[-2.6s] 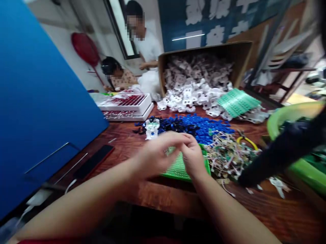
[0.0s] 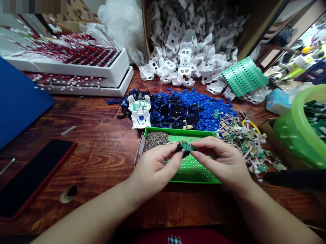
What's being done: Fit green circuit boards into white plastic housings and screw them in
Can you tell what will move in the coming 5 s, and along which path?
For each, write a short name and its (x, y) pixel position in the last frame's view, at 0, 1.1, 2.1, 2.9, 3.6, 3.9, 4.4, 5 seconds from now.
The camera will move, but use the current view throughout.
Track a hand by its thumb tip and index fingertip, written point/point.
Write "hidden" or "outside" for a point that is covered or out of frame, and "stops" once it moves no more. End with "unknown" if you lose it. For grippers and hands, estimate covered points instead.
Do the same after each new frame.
small green circuit board with wire: (187, 146) (184, 144) (185, 148) (184, 146) (185, 148) (184, 153) (188, 167) (183, 151)
black plastic bracket: (183, 150) (181, 149) (183, 153) (184, 153) (183, 154) (181, 156) (182, 166) (178, 154)
left hand: (183, 157)/(193, 148) (183, 150)/(188, 148) (184, 155)/(190, 153) (184, 154)/(187, 149) (182, 156)/(186, 150) (182, 162)/(188, 153) (174, 171)/(196, 161) (181, 160)/(185, 148)
right hand: (195, 156)/(193, 146) (192, 159)/(187, 147) (195, 158)/(188, 147) (195, 158)/(189, 145) (195, 160)/(190, 146) (198, 162)/(194, 148) (199, 170)/(201, 163) (194, 164)/(192, 151)

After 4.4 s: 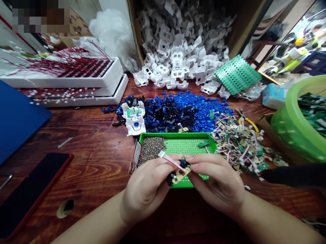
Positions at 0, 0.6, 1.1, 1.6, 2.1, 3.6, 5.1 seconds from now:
small green circuit board with wire: (180, 174) (175, 157) (174, 151) (173, 150) (173, 149) (177, 153) (177, 153)
black plastic bracket: (174, 173) (171, 160) (171, 156) (170, 154) (170, 154) (176, 159) (174, 159)
left hand: (168, 178)/(186, 167) (175, 166)/(178, 154) (177, 159)/(176, 150) (177, 156)/(175, 150) (178, 155)/(175, 151) (180, 162)/(187, 153) (176, 159)/(172, 155)
right hand: (193, 175)/(191, 170) (188, 170)/(183, 157) (184, 163)/(180, 150) (183, 162)/(178, 149) (181, 160)/(177, 149) (184, 162)/(180, 152) (182, 162)/(175, 153)

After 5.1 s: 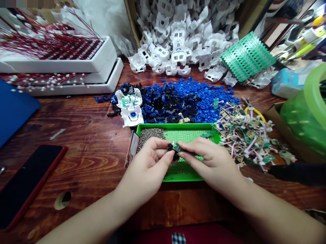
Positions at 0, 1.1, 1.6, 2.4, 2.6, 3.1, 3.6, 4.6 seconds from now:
small green circuit board with wire: (176, 146) (175, 145) (176, 142) (176, 166) (175, 167) (179, 175) (171, 151) (203, 133)
black plastic bracket: (174, 152) (172, 151) (174, 147) (171, 163) (170, 165) (174, 173) (169, 153) (196, 136)
left hand: (176, 153)/(172, 148) (175, 150)/(168, 144) (173, 147)/(165, 139) (163, 172)/(176, 168) (160, 174)/(176, 168) (160, 181)/(179, 173) (167, 161)/(166, 150) (117, 115)/(118, 119)
right hand: (182, 155)/(175, 145) (183, 155)/(173, 143) (184, 155)/(181, 142) (196, 172)/(187, 163) (199, 171)/(188, 163) (203, 172)/(190, 170) (191, 169)/(183, 153) (202, 152)/(209, 131)

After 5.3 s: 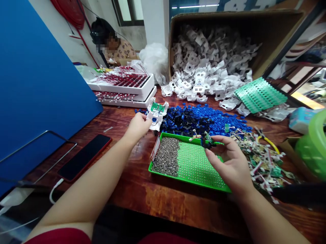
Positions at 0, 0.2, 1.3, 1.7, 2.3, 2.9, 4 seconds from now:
small green circuit board with wire: (208, 139) (222, 137) (206, 146) (206, 140) (190, 157) (189, 153) (190, 153)
black plastic bracket: (205, 142) (216, 142) (201, 149) (204, 146) (191, 163) (189, 157) (189, 156)
white plastic housing with green board: (156, 115) (184, 130) (191, 151) (189, 151) (188, 148) (188, 146) (191, 145)
left hand: (156, 119)/(152, 119) (178, 132)/(179, 125) (194, 169)/(189, 142) (197, 174)/(187, 146) (195, 168)/(188, 142) (189, 156)/(188, 139) (191, 156)/(192, 142)
right hand: (208, 152)/(213, 139) (216, 153)/(229, 136) (204, 159)/(207, 142) (207, 154)/(210, 138) (198, 171)/(194, 155) (202, 162)/(200, 147) (194, 161)/(192, 147)

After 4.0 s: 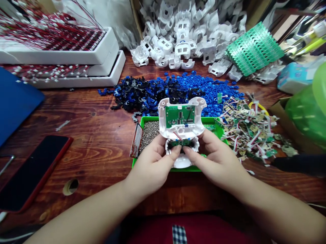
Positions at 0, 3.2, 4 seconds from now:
small green circuit board with wire: (181, 142) outside (194, 220)
black plastic bracket: (181, 146) outside (203, 227)
white plastic housing with green board: (181, 131) (193, 237) (192, 212)
black electric screwdriver: (303, 165) hidden outside
left hand: (182, 147)/(182, 126) outside (210, 239)/(207, 210)

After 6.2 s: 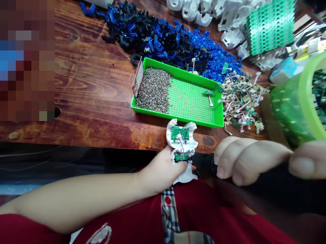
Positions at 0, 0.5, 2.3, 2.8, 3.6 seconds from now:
black electric screwdriver: (275, 186) (310, 111) hidden hidden (313, 80)
right hand: (278, 177)/(268, 183) outside unknown

